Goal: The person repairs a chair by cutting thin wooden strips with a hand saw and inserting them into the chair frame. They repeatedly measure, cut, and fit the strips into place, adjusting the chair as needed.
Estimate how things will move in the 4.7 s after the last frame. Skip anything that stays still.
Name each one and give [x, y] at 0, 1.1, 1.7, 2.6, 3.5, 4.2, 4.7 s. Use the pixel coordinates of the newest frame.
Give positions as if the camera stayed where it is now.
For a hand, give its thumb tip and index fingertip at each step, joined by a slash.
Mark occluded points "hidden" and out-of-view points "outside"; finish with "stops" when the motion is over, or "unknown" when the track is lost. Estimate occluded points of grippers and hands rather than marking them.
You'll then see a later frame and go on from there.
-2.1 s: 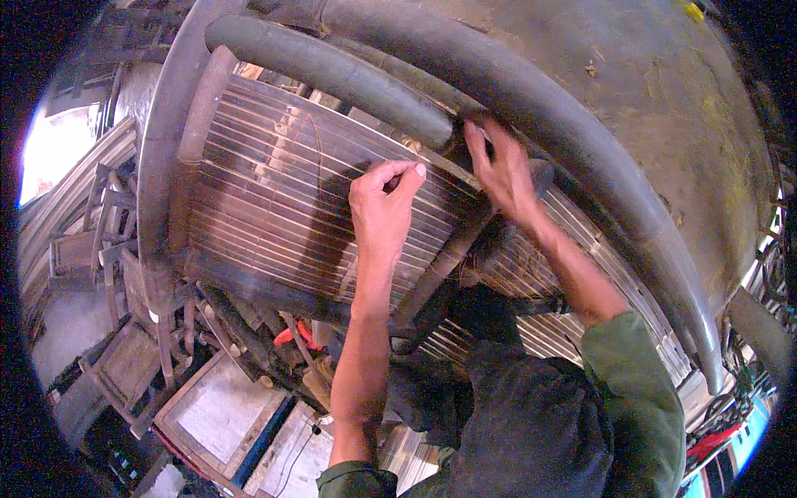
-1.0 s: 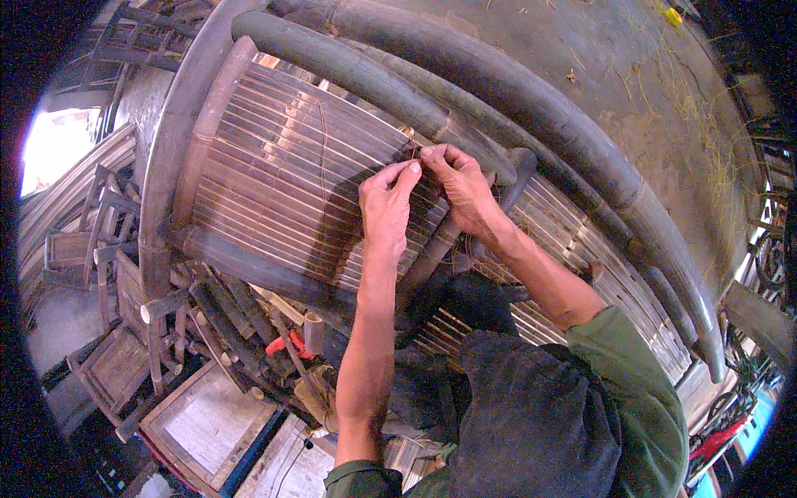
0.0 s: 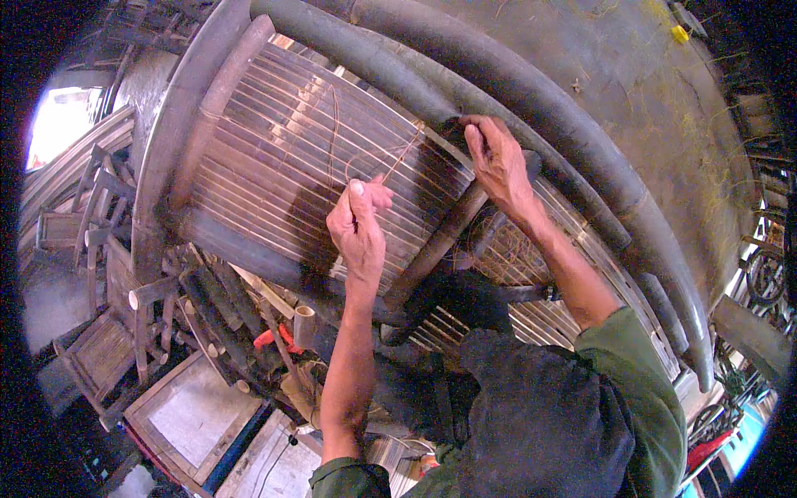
thin brown rattan binding strand: [392, 166] [441, 134] [448, 133] [424, 180] [477, 76] [479, 91] [510, 249]
thin brown rattan binding strand: [335, 127] [335, 127] [335, 127] [335, 127] [335, 127] [335, 127] [294, 116]
left hand: [360, 184]/[384, 201] [439, 176]/[433, 173] [432, 173]/[424, 169] [458, 231]/[452, 259] [404, 139]/[385, 98] [395, 161]/[392, 118] [340, 138]/[318, 134]
right hand: [470, 130]/[470, 125] [436, 88]/[426, 105] [435, 81]/[425, 94] [462, 107]/[464, 102] [449, 91]/[434, 123] [460, 114]/[457, 146] [515, 245]/[514, 230]

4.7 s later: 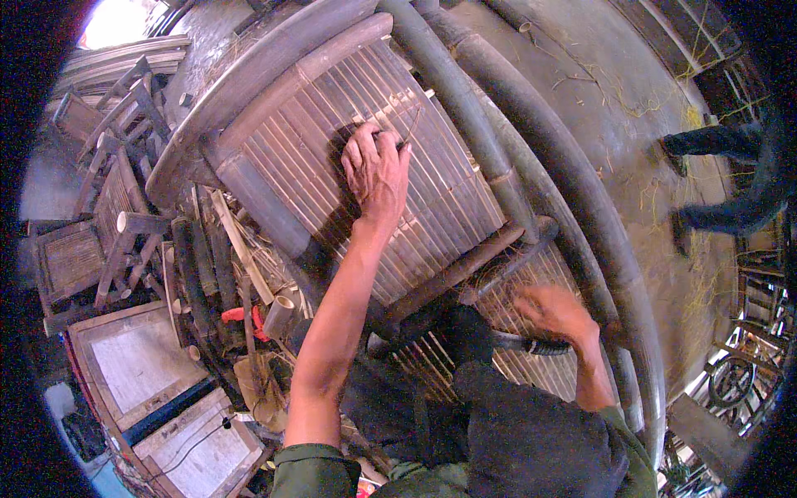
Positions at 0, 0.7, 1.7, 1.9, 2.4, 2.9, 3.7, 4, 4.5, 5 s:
thin brown rattan binding strand: [392, 112] hidden [449, 88] [449, 90] [460, 83] [453, 88] [455, 96] [461, 103] stops
left hand: [407, 150]/[391, 137] [468, 153]/[464, 132] [431, 95]/[419, 100] [429, 100]/[419, 101] [428, 104]/[420, 105] [434, 107]/[427, 107] [442, 107]/[433, 108] [446, 110]/[437, 111] [445, 112]/[436, 110] [440, 115]/[434, 112]
right hand: [520, 294]/[521, 282] [540, 145]/[526, 135] [500, 139]/[497, 140] [494, 122]/[486, 132] [461, 115]/[447, 124] [470, 115]/[458, 118] [513, 171]/[519, 170] [523, 182]/[530, 180] [501, 135]/[496, 141] [477, 115]/[463, 122]

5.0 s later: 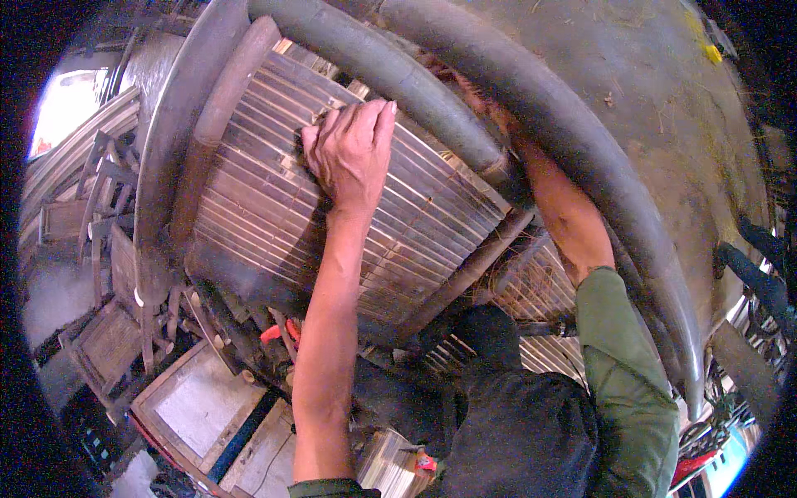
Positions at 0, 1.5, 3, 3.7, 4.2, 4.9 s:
thin brown rattan binding strand: [392, 102] [385, 108] [352, 83] [347, 74] [356, 76] [334, 70]
left hand: [389, 109]/[380, 108] [380, 113]/[379, 99] [329, 94]/[327, 82] [325, 67]/[313, 63] [325, 61]/[296, 44] [305, 60]/[293, 61]
right hand: [445, 79]/[433, 88] [451, 52]/[467, 49] outside/[298, 32] outside/[293, 33] outside/[288, 36] outside/[284, 29]

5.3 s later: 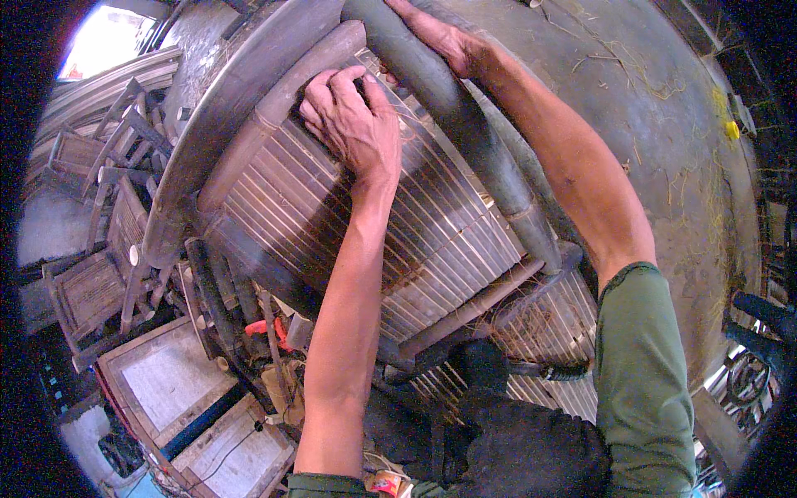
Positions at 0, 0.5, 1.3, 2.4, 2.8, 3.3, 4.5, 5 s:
thin brown rattan binding strand: [396, 95] [412, 99] [421, 104] [402, 98] [410, 94] [417, 96] [398, 114] [420, 162]
left hand: [372, 77]/[358, 69] [390, 75]/[366, 56] [384, 71]/[370, 70] [369, 80]/[361, 60] [387, 81]/[362, 59] [381, 73]/[363, 66] [364, 79]/[356, 73] [390, 140]/[377, 132]
right hand: outside/[365, 41] outside/[363, 29] outside/[366, 25] outside/[358, 39] outside/[359, 33] outside/[363, 29] [498, 37]/[484, 40] [431, 165]/[427, 157]

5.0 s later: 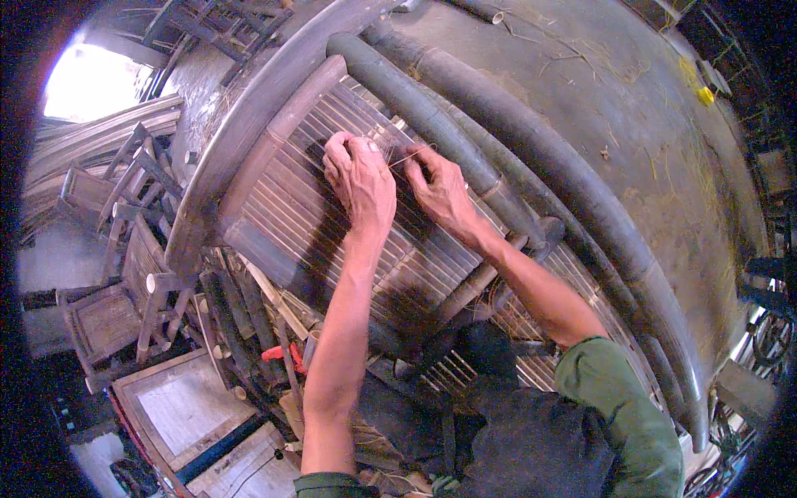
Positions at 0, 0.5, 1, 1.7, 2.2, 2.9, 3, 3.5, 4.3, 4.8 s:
thin brown rattan binding strand: [398, 161] [407, 167] [397, 180] [408, 180] [398, 190] [407, 184] [408, 184] [400, 179] [438, 244] [357, 227]
left hand: [372, 145]/[361, 140] [397, 165]/[390, 161] [367, 165]/[361, 149] [383, 148]/[377, 172] [399, 228]/[398, 245] [386, 127]/[370, 136] [400, 123]/[378, 129] [388, 182]/[380, 198] [473, 326]/[467, 330] [307, 366]/[315, 343]
right hand: [408, 162]/[405, 158] [400, 149]/[399, 159] [403, 152]/[400, 164] [417, 150]/[414, 161] [416, 150]/[412, 158] [404, 159]/[403, 171] [405, 161]/[404, 172] [403, 163]/[404, 176] [401, 158]/[400, 169] [421, 145]/[410, 156]

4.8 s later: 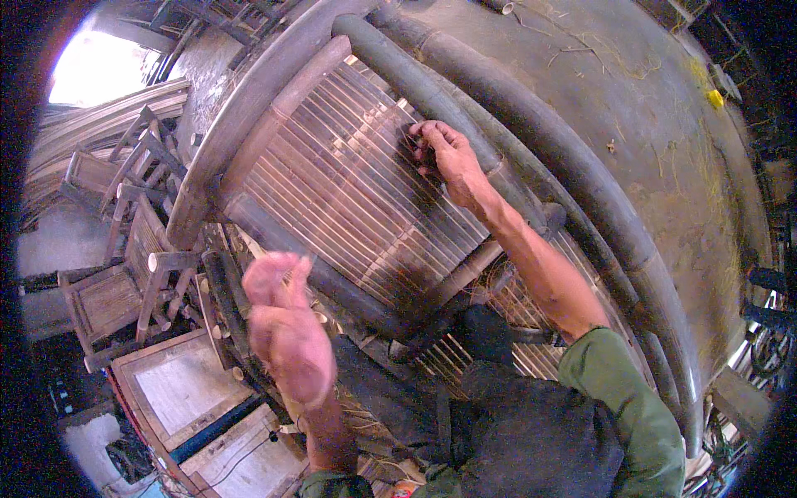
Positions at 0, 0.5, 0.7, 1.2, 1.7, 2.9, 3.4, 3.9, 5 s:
thin brown rattan binding strand: [355, 199] [332, 167] [335, 173] [377, 120] [328, 113] hidden hidden hidden hidden
left hand: [296, 329]/[306, 308] [223, 252]/[250, 264] [245, 271]/[278, 282] [305, 234]/[302, 215] [391, 121]/[391, 113] [489, 230]/[485, 225] [359, 351]/[347, 341] [382, 351]/[385, 350] [425, 321]/[417, 313]
right hand: [422, 125]/[412, 136] [444, 112]/[425, 119] [418, 115]/[400, 109] [417, 86]/[421, 87] [301, 43]/[328, 82] [421, 109]/[437, 119] [548, 143]/[550, 129] [629, 141]/[633, 119] [666, 165]/[672, 140]

